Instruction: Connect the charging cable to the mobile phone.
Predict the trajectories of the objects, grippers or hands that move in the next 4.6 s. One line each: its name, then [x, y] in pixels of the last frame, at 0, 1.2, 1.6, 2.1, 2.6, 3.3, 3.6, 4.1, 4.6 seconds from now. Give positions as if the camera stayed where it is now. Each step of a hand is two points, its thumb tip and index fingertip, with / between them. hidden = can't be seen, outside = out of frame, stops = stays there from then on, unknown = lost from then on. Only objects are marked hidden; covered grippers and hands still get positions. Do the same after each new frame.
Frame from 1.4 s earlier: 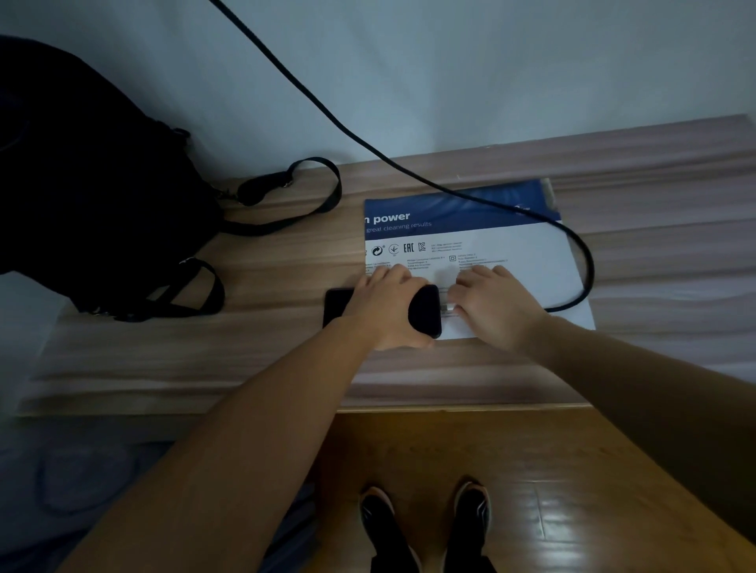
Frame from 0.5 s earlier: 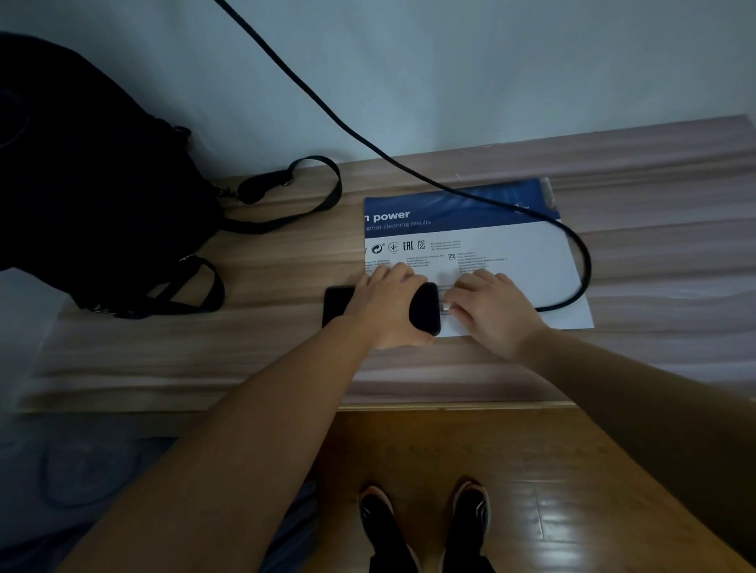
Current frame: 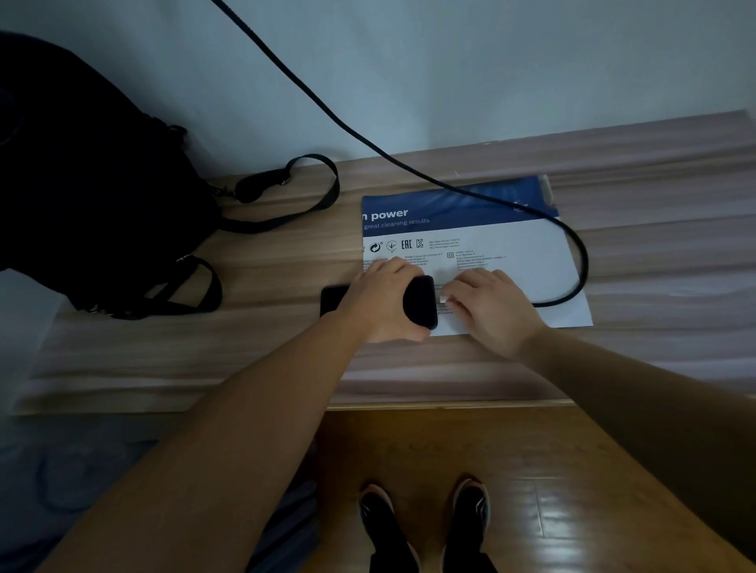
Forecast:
black phone: [380, 305] [383, 292] [379, 294] [379, 302] [379, 313] [393, 332] hidden hidden hidden
black charging cable: [446, 187] [453, 180] [451, 182] [447, 190] [442, 191] [395, 172] [395, 172] [395, 172] hidden
left hand: [429, 334]/[424, 278] [409, 327]/[407, 262] [406, 328]/[406, 262] [424, 331]/[422, 276] [428, 347]/[425, 290] [509, 260]/[492, 230] outside unknown
right hand: [452, 298]/[452, 300] [440, 281]/[435, 278] [430, 287]/[428, 283] [444, 295]/[437, 290] [444, 309]/[446, 308] [514, 274]/[533, 243] outside unknown

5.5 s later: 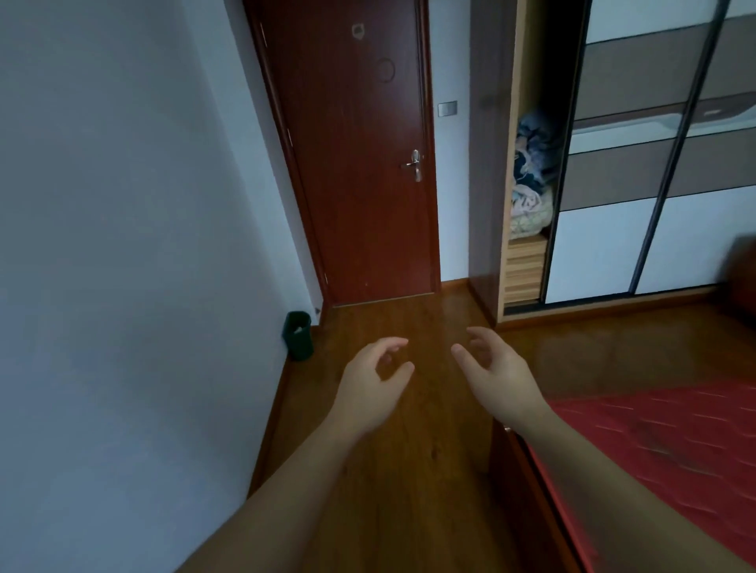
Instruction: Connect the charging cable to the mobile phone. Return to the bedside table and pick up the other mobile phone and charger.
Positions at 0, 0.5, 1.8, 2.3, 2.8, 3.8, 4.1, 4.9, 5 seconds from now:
left hand: [412, 361]/[409, 335] [433, 244]/[431, 232] [570, 167]/[577, 163] [662, 159]/[671, 154] [752, 151]/outside outside outside outside outside
right hand: [454, 341]/[467, 320] [458, 237]/[468, 229] [581, 164]/[595, 163] [670, 153]/[689, 152] outside outside outside outside outside

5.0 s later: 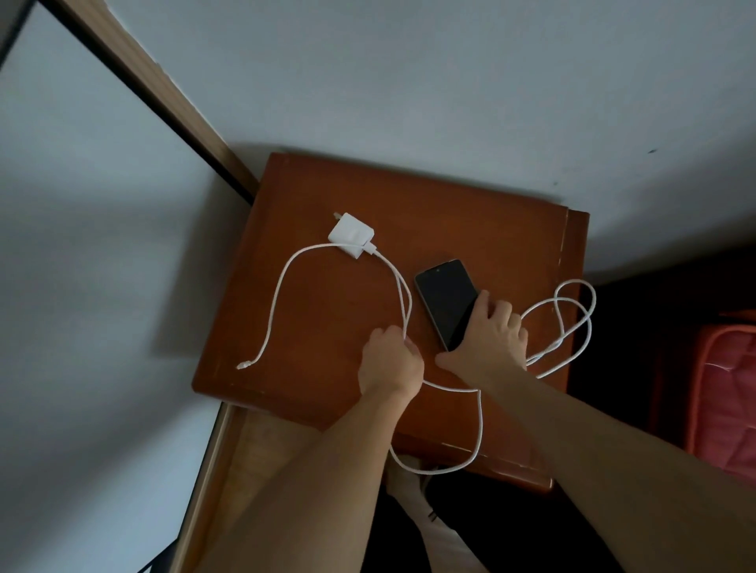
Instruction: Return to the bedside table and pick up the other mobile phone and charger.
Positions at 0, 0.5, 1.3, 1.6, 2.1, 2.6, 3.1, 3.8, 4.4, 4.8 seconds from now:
phone in gray cartoon case: [454, 308] [509, 243] hidden hidden hidden hidden hidden hidden hidden hidden
white charger with cable: [352, 235] [371, 248] outside hidden hidden hidden hidden hidden hidden hidden
left hand: [404, 331]/[406, 337] [386, 223]/[397, 260] unknown
right hand: [435, 354]/[484, 288] [493, 253]/[507, 268] unknown

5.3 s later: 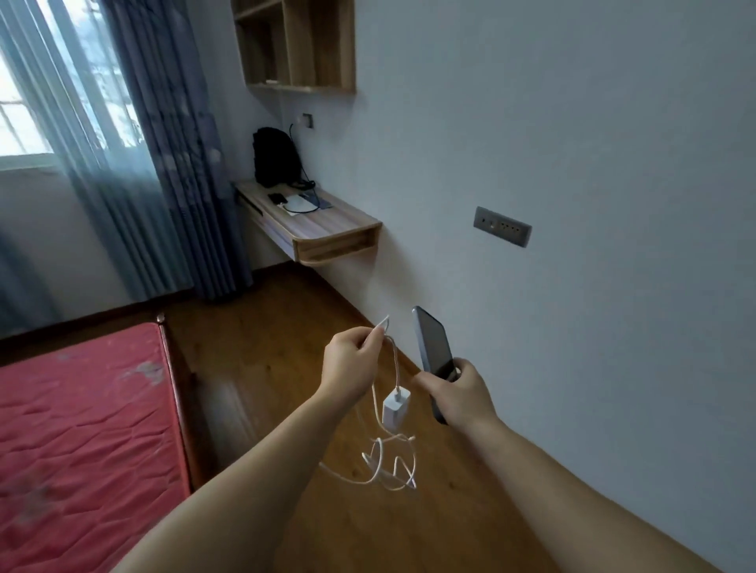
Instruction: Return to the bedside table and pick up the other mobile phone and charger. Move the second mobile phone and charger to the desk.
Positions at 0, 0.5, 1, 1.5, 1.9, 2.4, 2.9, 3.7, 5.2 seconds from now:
phone in gray cartoon case: [436, 358] [366, 257] [330, 211] [290, 192] [267, 186] [253, 177] [249, 174] [264, 184] [262, 193]
white charger with cable: [396, 408] [344, 288] [319, 221] [264, 200] [247, 193] [233, 176] [230, 174] [231, 170] [228, 164]
left hand: [381, 325]/[392, 337] [328, 228]/[336, 237] [300, 189]/[306, 194] [256, 178]/[260, 184] [237, 173]/[240, 177] [232, 165]/[234, 171] [234, 162]/[231, 166] [240, 164]/[233, 158] [242, 157]/[233, 152]
right hand: [415, 372]/[431, 365] [356, 262]/[363, 267] [322, 207]/[326, 213] [280, 188]/[283, 196] [259, 182]/[262, 189] [242, 169]/[250, 179] [236, 170]/[247, 178] [250, 179]/[268, 184] [237, 180]/[238, 181]

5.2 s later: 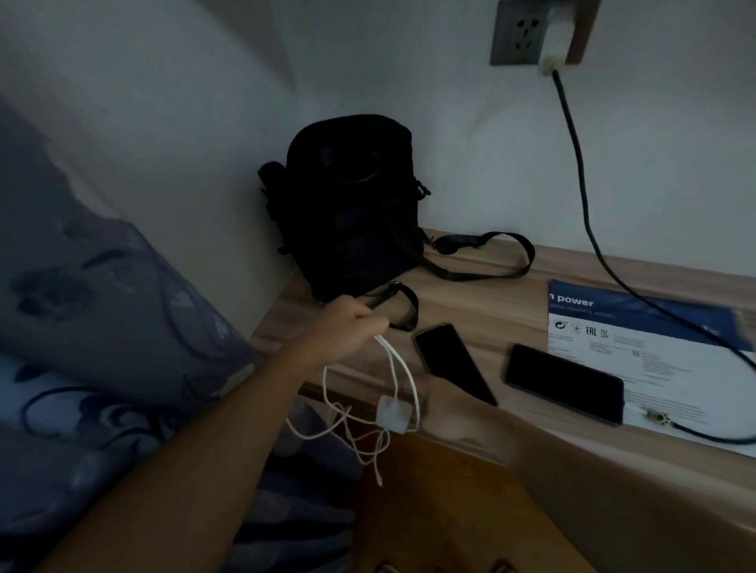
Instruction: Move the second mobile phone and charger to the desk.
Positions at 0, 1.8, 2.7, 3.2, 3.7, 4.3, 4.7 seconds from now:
white charger with cable: [393, 413] [462, 255] [463, 203] [461, 193] [471, 151] [487, 73] [500, 37]
left hand: [381, 325]/[357, 335] [442, 156]/[451, 172] [463, 134]/[470, 145] [453, 179]/[451, 187] [448, 176]/[449, 193] [504, 68]/[506, 110] [508, 48]/[514, 91]
right hand: [399, 411]/[389, 403] [550, 329]/[551, 336] [491, 266]/[489, 283] [478, 184]/[456, 201] [451, 173]/[445, 187] [486, 82]/[456, 112] [494, 58]/[475, 87]

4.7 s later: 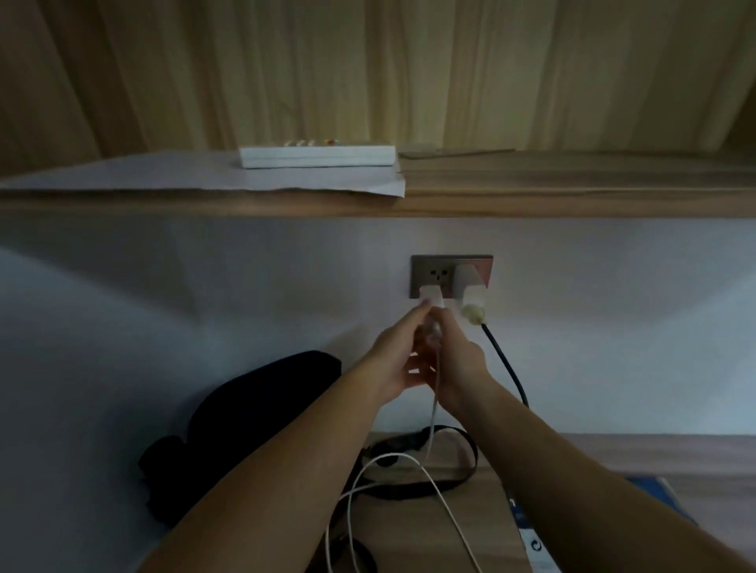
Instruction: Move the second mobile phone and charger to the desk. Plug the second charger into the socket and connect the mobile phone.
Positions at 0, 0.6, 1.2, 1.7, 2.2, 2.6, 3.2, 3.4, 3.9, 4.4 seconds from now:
white charger with cable: [431, 300] [441, 288] [440, 285] [440, 282] [436, 282] [440, 283] [439, 278] [439, 279] [439, 290] [439, 290]
left hand: [436, 303]/[448, 336] [438, 293]/[456, 324] [443, 286]/[459, 317] [444, 285]/[455, 319] [434, 284]/[444, 318] [445, 289]/[454, 323] [443, 291]/[450, 317] [443, 288]/[449, 319] [440, 314]/[450, 338] [430, 447]/[413, 422]
right hand: [425, 312]/[410, 332] [437, 290]/[418, 315] [439, 286]/[424, 315] [445, 278]/[427, 305] [427, 276]/[421, 305] [438, 283]/[426, 310] [439, 272]/[429, 296] [436, 278]/[419, 308] [450, 310]/[431, 339] [471, 426]/[457, 442]

